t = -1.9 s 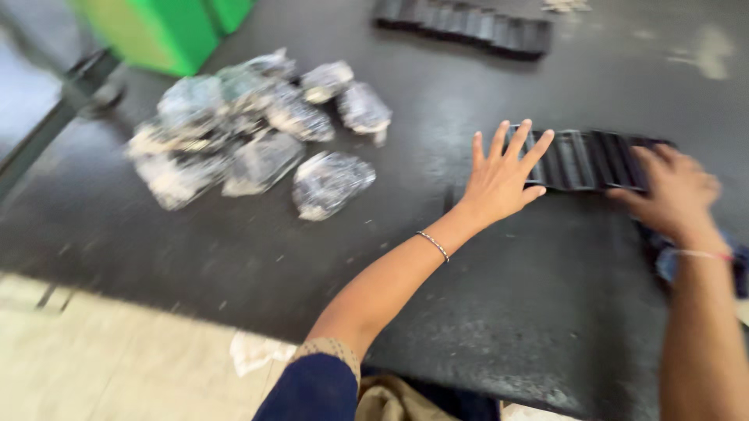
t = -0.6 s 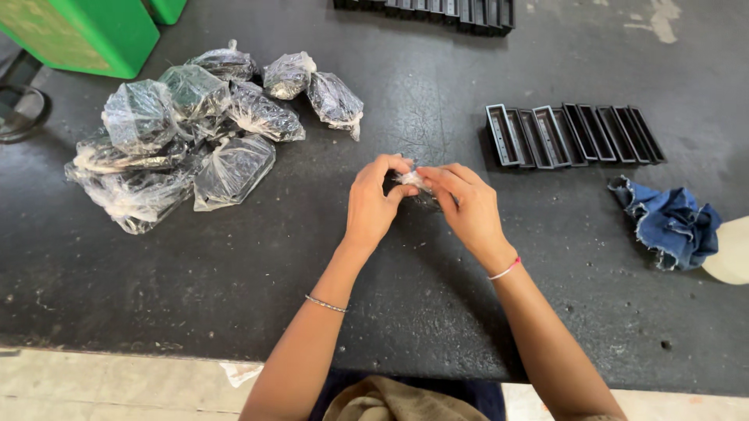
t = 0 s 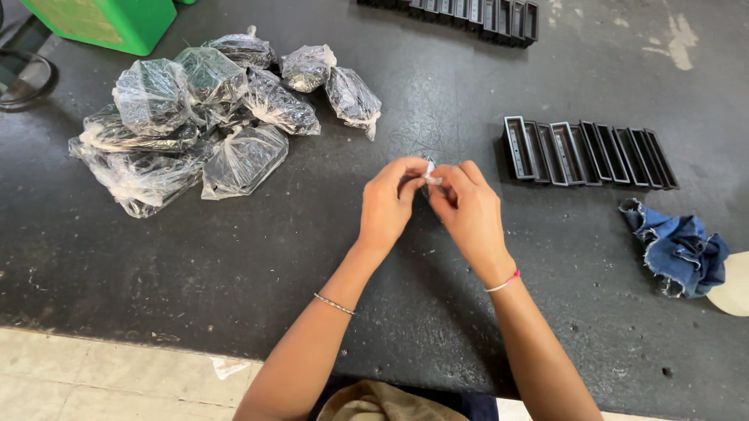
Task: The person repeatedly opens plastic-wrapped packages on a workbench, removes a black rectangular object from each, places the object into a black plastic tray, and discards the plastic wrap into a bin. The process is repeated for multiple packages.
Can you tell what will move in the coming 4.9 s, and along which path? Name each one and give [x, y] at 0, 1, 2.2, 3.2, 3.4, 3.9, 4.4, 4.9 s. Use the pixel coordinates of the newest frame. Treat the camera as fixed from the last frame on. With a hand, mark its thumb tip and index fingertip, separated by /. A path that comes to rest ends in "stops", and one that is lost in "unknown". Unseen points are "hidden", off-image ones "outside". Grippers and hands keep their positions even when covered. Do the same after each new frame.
clear plastic bag: [426, 179] [396, 202] [404, 203] [388, 210] [388, 208] [388, 194] [385, 200] [388, 201]
left hand: [419, 178]/[422, 162] [399, 174]/[382, 145] [398, 216]/[399, 204] [374, 203]/[373, 182] [372, 204]/[373, 185] [372, 201]/[373, 180] [365, 200]/[369, 185] [367, 200]/[378, 198]
right hand: [431, 189]/[434, 173] [420, 203]/[412, 195] [416, 199]/[415, 189] [402, 206]/[407, 200] [402, 199]/[412, 192] [390, 216]/[396, 207] [390, 222]/[396, 220] [400, 210]/[403, 203]

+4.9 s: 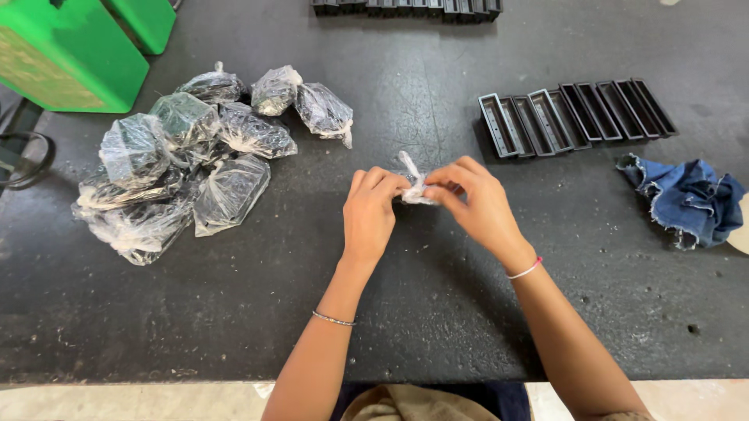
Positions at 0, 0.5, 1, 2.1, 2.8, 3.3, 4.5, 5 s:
clear plastic bag: [414, 187] [418, 187] [416, 183] [412, 175] [389, 174] [387, 175] [396, 174] [394, 174]
left hand: [394, 189]/[405, 185] [403, 196]/[412, 191] [404, 190]/[411, 184] [413, 196]/[410, 188] [407, 205]/[406, 193] [400, 200]/[400, 197] [398, 196]/[396, 192] [403, 199]/[406, 198]
right hand: [429, 193]/[431, 185] [434, 190]/[434, 180] [439, 179]/[428, 171] [430, 195]/[423, 178] [424, 201]/[431, 189] [410, 213]/[424, 199] [413, 197]/[416, 196] [426, 199]/[415, 186]

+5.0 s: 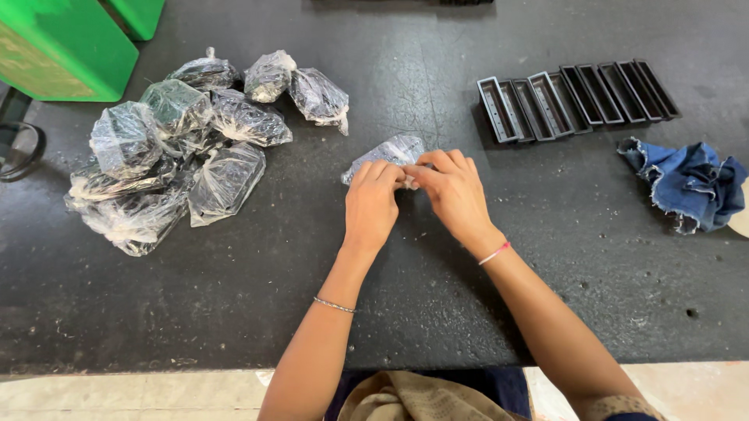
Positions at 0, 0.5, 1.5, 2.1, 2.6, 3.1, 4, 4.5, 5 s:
clear plastic bag: [389, 157] [396, 160] [404, 166] [408, 173] [400, 185] [390, 191] [390, 212] [395, 204] [416, 208]
left hand: [398, 182]/[400, 181] [392, 181]/[392, 178] [384, 166]/[384, 161] [398, 179]/[389, 166] [390, 162]/[359, 131] [394, 163]/[372, 130] [383, 161]/[354, 126] [379, 159]/[340, 121] [417, 188]/[406, 178]
right hand: [420, 181]/[409, 168] [426, 168]/[422, 161] [447, 154]/[437, 148] [433, 169]/[439, 162] [426, 172]/[432, 174] [383, 216]/[399, 181] [388, 203]/[407, 188] [424, 166]/[419, 193] [433, 154]/[422, 183]

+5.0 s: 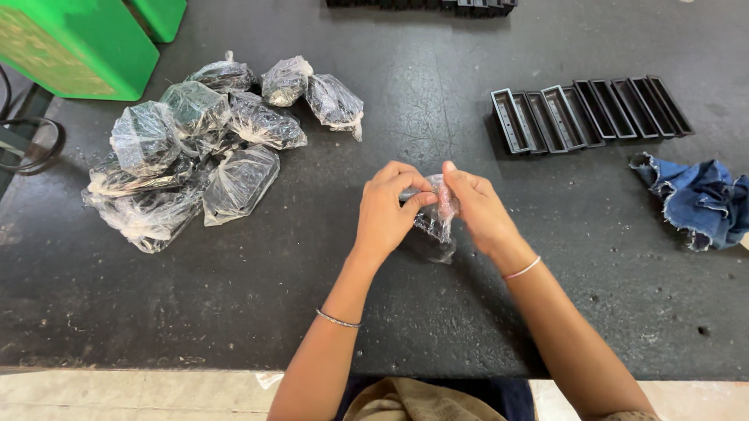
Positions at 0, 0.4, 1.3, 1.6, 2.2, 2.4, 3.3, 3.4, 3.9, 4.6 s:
clear plastic bag: [435, 218] [442, 218] [436, 190] [422, 203] [423, 191] [412, 179] [423, 208] [427, 201] [430, 202] [408, 196]
black rectangular plastic part: hidden hidden hidden hidden hidden hidden hidden hidden [407, 209] [377, 210]
left hand: [437, 197]/[427, 187] [437, 192]/[438, 185] [411, 176]/[410, 174] [407, 178]/[407, 174] [379, 170]/[380, 171] [346, 165]/[348, 165] [408, 176]/[407, 179] [405, 175]/[401, 175] [388, 176]/[376, 162] [342, 169]/[344, 161]
right hand: [454, 164]/[441, 193] [445, 179]/[449, 180] [449, 186]/[440, 182] [441, 207]/[431, 181] [458, 174]/[463, 171] [467, 169]/[474, 167] [431, 229]/[424, 184] [432, 233]/[432, 168] [469, 195]/[458, 184] [451, 199]/[459, 165]

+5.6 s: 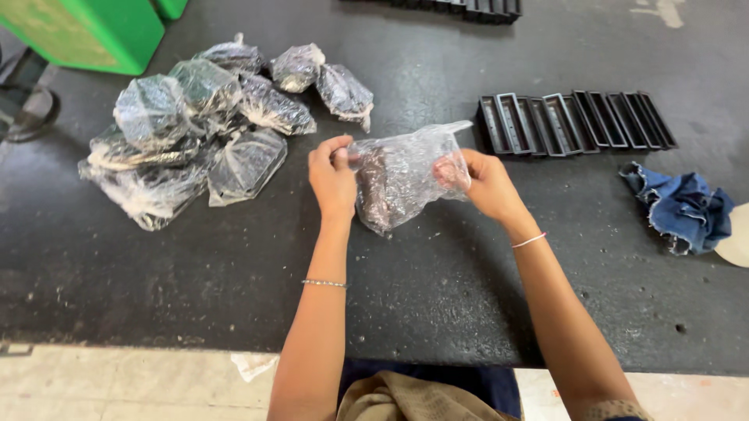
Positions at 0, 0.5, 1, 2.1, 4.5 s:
clear plastic bag: [404, 175] [423, 180] [378, 167] [379, 170] hidden
black rectangular plastic part: [374, 191] [405, 199] [446, 178] [458, 127] [458, 127]
plastic-wrapped black package: [344, 92] [344, 92] [344, 92] [344, 92] [328, 96]
left hand: [342, 149]/[348, 141] [363, 150]/[371, 140] [307, 151]/[313, 140] [322, 141]/[329, 131] [414, 142]/[426, 133]
right hand: [442, 168]/[441, 163] [434, 181]/[441, 162] [475, 179]/[493, 177] [391, 191]/[405, 128] [691, 357]/[703, 355]

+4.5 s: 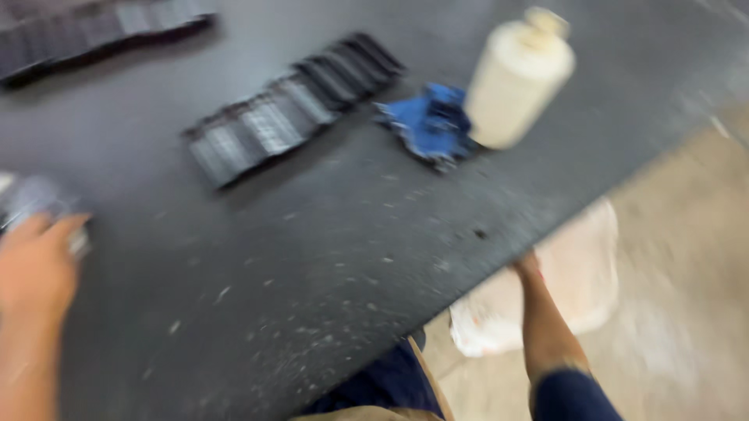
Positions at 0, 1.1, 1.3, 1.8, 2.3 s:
plastic-wrapped black package: [41, 210] [94, 283] [76, 290] [55, 286] [55, 286]
left hand: [69, 241]/[84, 221] outside outside outside outside

